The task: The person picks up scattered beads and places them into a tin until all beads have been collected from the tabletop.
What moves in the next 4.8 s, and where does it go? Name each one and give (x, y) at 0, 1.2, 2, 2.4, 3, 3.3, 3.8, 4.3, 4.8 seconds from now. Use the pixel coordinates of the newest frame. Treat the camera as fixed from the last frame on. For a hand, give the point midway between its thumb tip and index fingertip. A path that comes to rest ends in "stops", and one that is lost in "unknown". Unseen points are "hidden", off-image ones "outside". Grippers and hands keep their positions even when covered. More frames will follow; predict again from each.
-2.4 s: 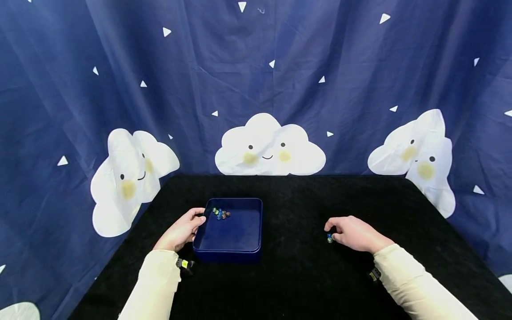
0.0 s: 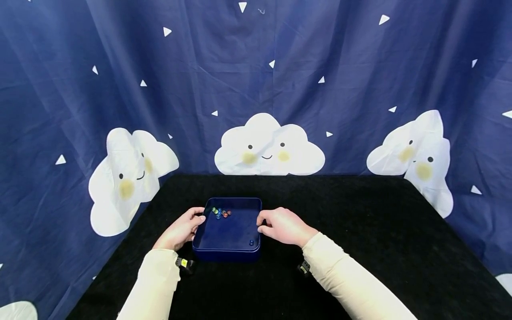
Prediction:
green glass bead: (328, 239) (328, 239) (321, 237) (297, 230) (258, 219) (254, 222) (252, 224) (247, 231) (247, 231)
right hand: (258, 229) (314, 231) (320, 237) (293, 231) (257, 222) (252, 224) (251, 225) (251, 224) (266, 220)

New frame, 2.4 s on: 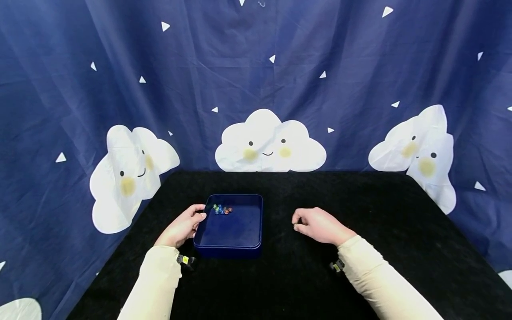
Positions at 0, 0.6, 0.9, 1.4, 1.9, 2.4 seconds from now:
green glass bead: (298, 228) (258, 217) (254, 219) (252, 221) (247, 229) (247, 229)
right hand: (294, 228) (257, 219) (253, 222) (251, 222) (252, 221) (266, 217)

